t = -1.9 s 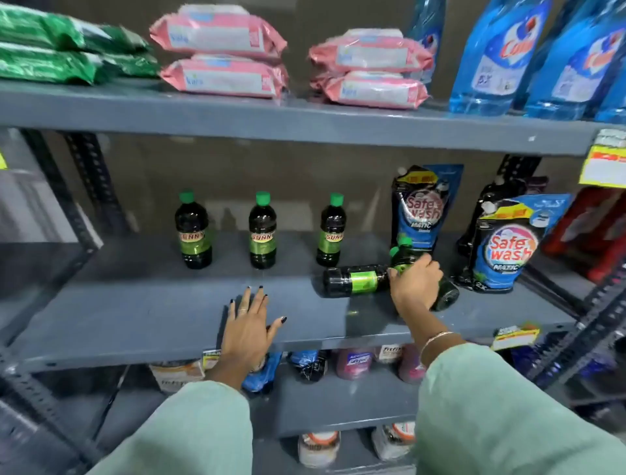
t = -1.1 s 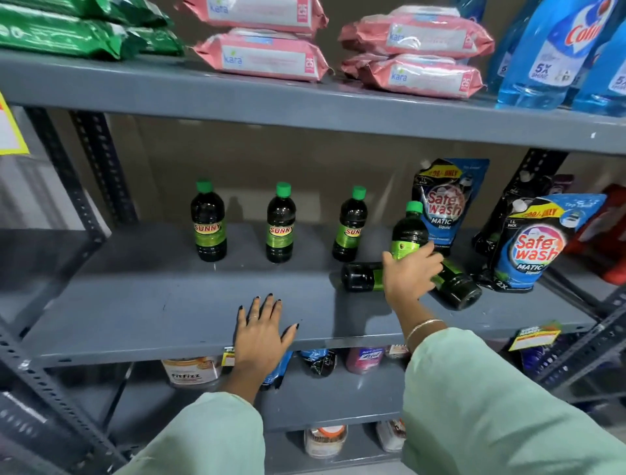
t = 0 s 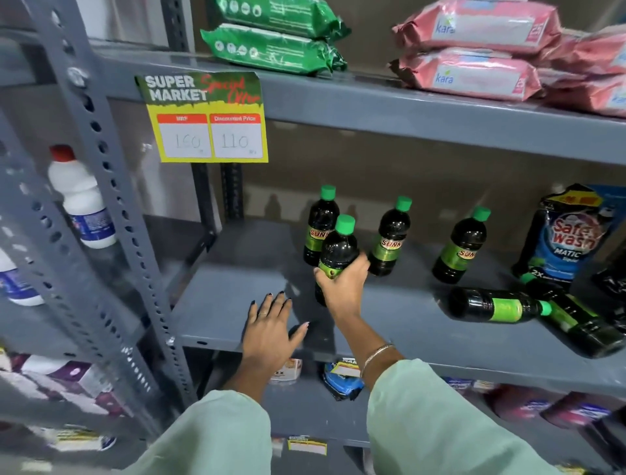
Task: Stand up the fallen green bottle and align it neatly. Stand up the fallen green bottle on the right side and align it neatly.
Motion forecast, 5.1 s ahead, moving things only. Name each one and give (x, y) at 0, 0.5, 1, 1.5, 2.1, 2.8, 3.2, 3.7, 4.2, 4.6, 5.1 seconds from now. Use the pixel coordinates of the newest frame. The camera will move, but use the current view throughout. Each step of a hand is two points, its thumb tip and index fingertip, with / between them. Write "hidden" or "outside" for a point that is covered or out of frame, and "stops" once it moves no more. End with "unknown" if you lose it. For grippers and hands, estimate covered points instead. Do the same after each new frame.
dark Sunny bottle with green cap: (335, 261) (335, 264) (335, 266) (332, 266) (331, 269) (328, 268) stops
dark Sunny bottle with green cap: (497, 307) (497, 307) (497, 307) (497, 307) (497, 307) (497, 307) (497, 307) (497, 307) (507, 308) (492, 305) (470, 274)
left hand: (306, 316)/(286, 303) (307, 319)/(285, 301) (308, 319)/(288, 297) (303, 314)/(285, 310) (304, 321)/(287, 297) (304, 322)/(287, 302) (303, 323)/(288, 294) (304, 322)/(287, 301) (400, 345)/(372, 323) (431, 352)/(387, 311) (428, 350)/(387, 311)
right hand: (314, 272)/(347, 254) (321, 280)/(349, 262) (319, 286)/(347, 265) (312, 294)/(338, 269) (313, 308)/(336, 278) (321, 306)/(340, 280) (318, 304)/(336, 280) (323, 309)/(342, 279) (477, 278)/(513, 299) (504, 300)/(522, 285) (468, 267)/(502, 258)

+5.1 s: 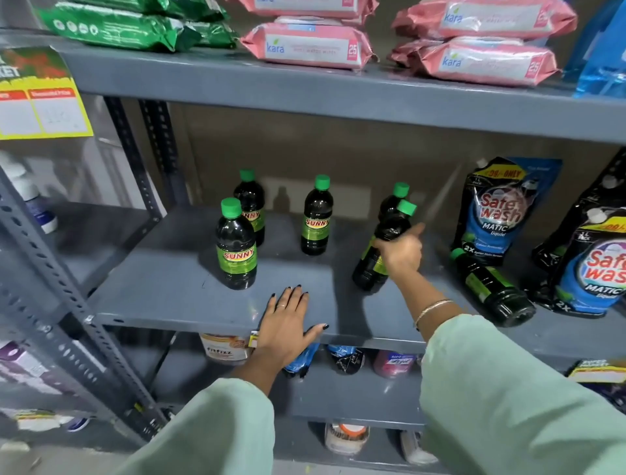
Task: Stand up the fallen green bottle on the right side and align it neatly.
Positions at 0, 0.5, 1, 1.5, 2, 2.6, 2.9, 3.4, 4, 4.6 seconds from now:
dark Sunny bottle with green cap: (383, 249) (329, 250) (326, 252) stops
dark Sunny bottle with green cap: (492, 288) (492, 288) (492, 288) (492, 288) (492, 288) (492, 288) (492, 288) (487, 282) (457, 248) (413, 256)
left hand: (324, 320)/(305, 287) (302, 317)/(287, 286) (301, 317)/(287, 287) (302, 317)/(287, 287) (304, 317)/(287, 287) (301, 317)/(287, 289) (321, 326)/(309, 312) (405, 322)/(373, 318) (392, 317)/(361, 313) (389, 325)/(367, 292)
right hand: (377, 241)/(413, 232) (320, 250)/(350, 231) (312, 266)/(341, 248) (309, 272)/(338, 253) (311, 279)/(333, 258) (307, 277)/(333, 258) (350, 282)/(383, 260) (475, 294)/(514, 276) (440, 266)/(461, 262) (386, 272)/(422, 259)

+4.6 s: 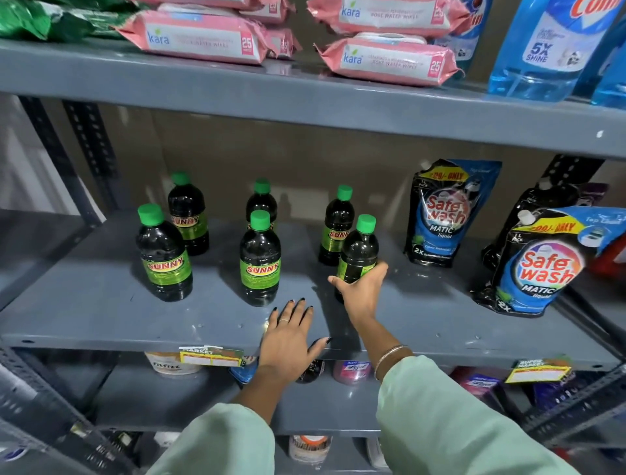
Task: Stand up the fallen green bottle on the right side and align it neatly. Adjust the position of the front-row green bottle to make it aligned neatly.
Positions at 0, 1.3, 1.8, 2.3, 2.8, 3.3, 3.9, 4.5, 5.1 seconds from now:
left hand: (325, 335)/(310, 300) (325, 334)/(310, 301) (326, 334)/(309, 304) (326, 334)/(310, 303) (325, 335)/(310, 302) (324, 334)/(310, 300) (274, 294)/(239, 271) (260, 290)/(241, 272) (219, 298)/(181, 288)
right hand: (328, 278)/(365, 263) (330, 282)/(362, 267) (334, 284)/(360, 263) (345, 287)/(356, 263) (344, 284)/(354, 260) (342, 284)/(356, 258) (332, 294)/(354, 274) (330, 292)/(353, 274) (306, 291)/(329, 293)

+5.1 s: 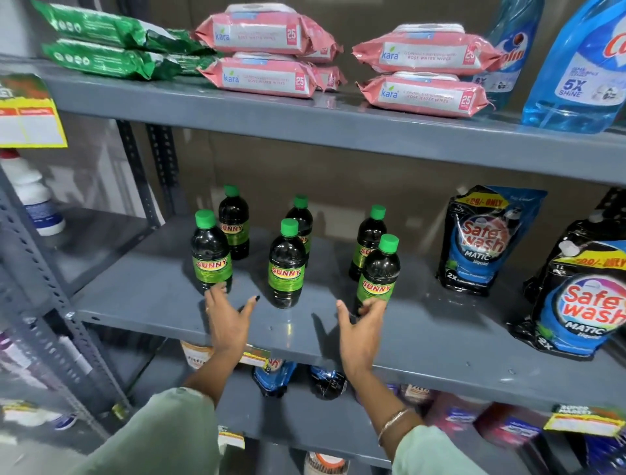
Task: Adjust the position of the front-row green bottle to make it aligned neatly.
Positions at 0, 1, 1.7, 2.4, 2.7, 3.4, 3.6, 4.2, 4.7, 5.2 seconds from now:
dark Sunny bottle with green cap: (211, 257) (210, 253) (208, 252) (197, 266) (194, 270) stops
dark Sunny bottle with green cap: (287, 265) (288, 264) (291, 264) (280, 278) (278, 286) stops
dark Sunny bottle with green cap: (377, 280) (377, 280) (377, 280) (377, 280) (377, 280) (377, 280) (377, 280) (379, 279) (380, 295) (377, 304)
left hand: (255, 299)/(224, 286) (215, 281)/(205, 258) (208, 281)/(210, 260) (195, 297)/(200, 275) (194, 298)/(196, 276) (244, 356)/(239, 348) (324, 345)/(327, 332) (384, 286)/(375, 259) (382, 302)/(380, 273) (380, 311)/(378, 282)
right hand: (335, 301)/(357, 305) (274, 289)/(295, 270) (277, 296)/(297, 274) (271, 313)/(278, 288) (269, 321)/(276, 296) (338, 319)/(350, 312) (375, 318)/(389, 314) (369, 311)/(374, 287) (367, 328)/(372, 300) (364, 339)/(371, 310)

